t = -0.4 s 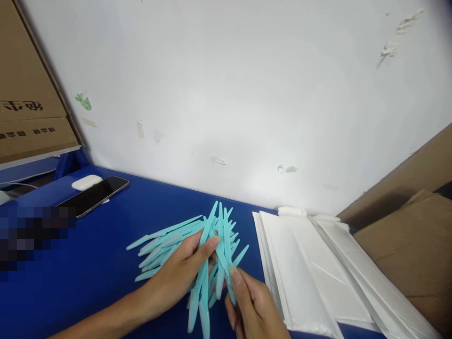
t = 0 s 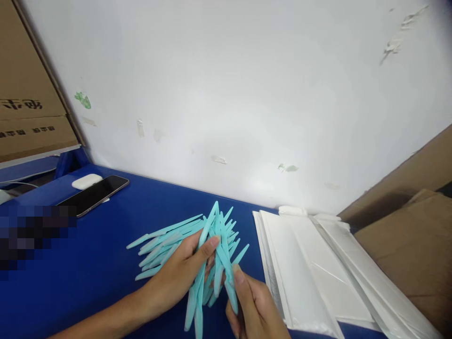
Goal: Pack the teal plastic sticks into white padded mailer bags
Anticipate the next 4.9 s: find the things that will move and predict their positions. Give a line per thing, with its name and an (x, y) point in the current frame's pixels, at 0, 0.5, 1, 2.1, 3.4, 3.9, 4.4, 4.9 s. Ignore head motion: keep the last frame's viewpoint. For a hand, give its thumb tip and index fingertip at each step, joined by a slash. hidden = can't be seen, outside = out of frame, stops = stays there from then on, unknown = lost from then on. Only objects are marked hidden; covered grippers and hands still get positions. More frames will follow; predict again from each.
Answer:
bunch of teal plastic sticks: (210, 264) (211, 266) hidden (164, 218) (153, 211) (207, 254) (237, 295) (210, 297)
teal plastic stick: (227, 266) (228, 260) (228, 256) (233, 265) (227, 267) (213, 292) hidden hidden

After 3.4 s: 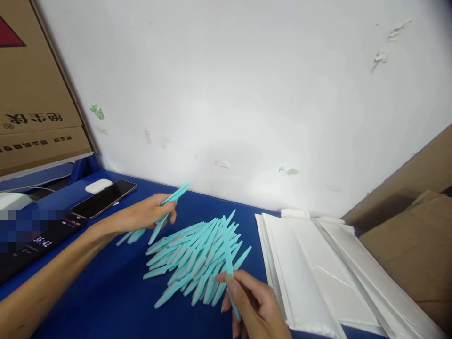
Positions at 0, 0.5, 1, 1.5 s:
bunch of teal plastic sticks: (160, 213) (211, 253) (239, 291) (214, 292)
teal plastic stick: (230, 266) (216, 289) hidden hidden
left hand: (180, 209)/(172, 220) (235, 241)/(224, 248) (278, 316)/(255, 305) (262, 315)/(243, 332)
right hand: (227, 275)/(215, 282) (209, 291)/(221, 254) (247, 292)/(206, 292) (247, 299)/(212, 292)

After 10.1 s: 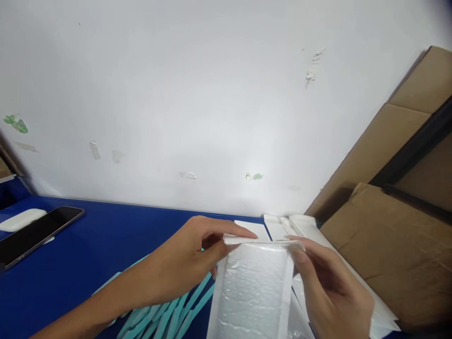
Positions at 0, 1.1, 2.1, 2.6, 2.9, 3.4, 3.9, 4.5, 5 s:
white padded mailer bag: (253, 294) (247, 298) (235, 311) (308, 334) (292, 302) (282, 281) (272, 279) (266, 274) (259, 273)
left hand: (248, 240)/(268, 238) (241, 252)/(242, 261) (227, 285)/(227, 292) outside/(286, 317) outside/(305, 303) (264, 310)/(259, 326) (224, 241)/(218, 260) (191, 222)/(179, 235) (189, 226)/(177, 240)
right hand: (296, 249)/(291, 246) (282, 256)/(271, 247) (248, 273)/(239, 266) unknown

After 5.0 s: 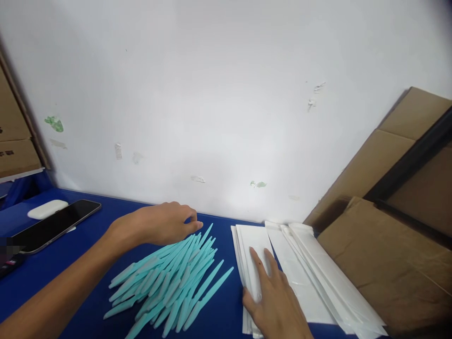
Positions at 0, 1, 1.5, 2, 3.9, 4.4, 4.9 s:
white padded mailer bag: (260, 273) (260, 255) stops
bunch of teal plastic sticks: hidden (163, 270) (156, 265) hidden (205, 260) (203, 227) (230, 230)
left hand: (204, 223)/(191, 235) (189, 270)/(167, 236) (176, 262)/(169, 240) unknown
right hand: (251, 286)/(252, 249) (238, 270)/(232, 259) (239, 279)/(229, 274) (234, 283)/(225, 280) (210, 251)/(199, 242) (215, 238)/(199, 235) (247, 222)/(234, 237)

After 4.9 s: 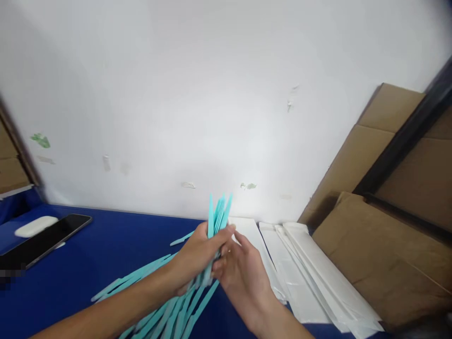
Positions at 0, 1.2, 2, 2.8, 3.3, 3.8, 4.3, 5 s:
bunch of teal plastic sticks: (214, 237) (168, 314) (176, 316) (159, 330) (159, 337) (163, 331) (169, 327) (159, 338)
left hand: (235, 225)/(223, 242) (194, 289)/(193, 313) (197, 298)/(200, 289) (187, 316)/outside (195, 320)/outside (193, 302)/outside (196, 319)/(206, 314) (195, 310)/outside
right hand: (232, 228)/(218, 244) (206, 262)/(199, 270) (224, 256)/(215, 260) (186, 291)/(201, 301) (191, 290)/(203, 299) (193, 285)/(204, 297) (206, 277)/(205, 284) (193, 286)/(198, 295)

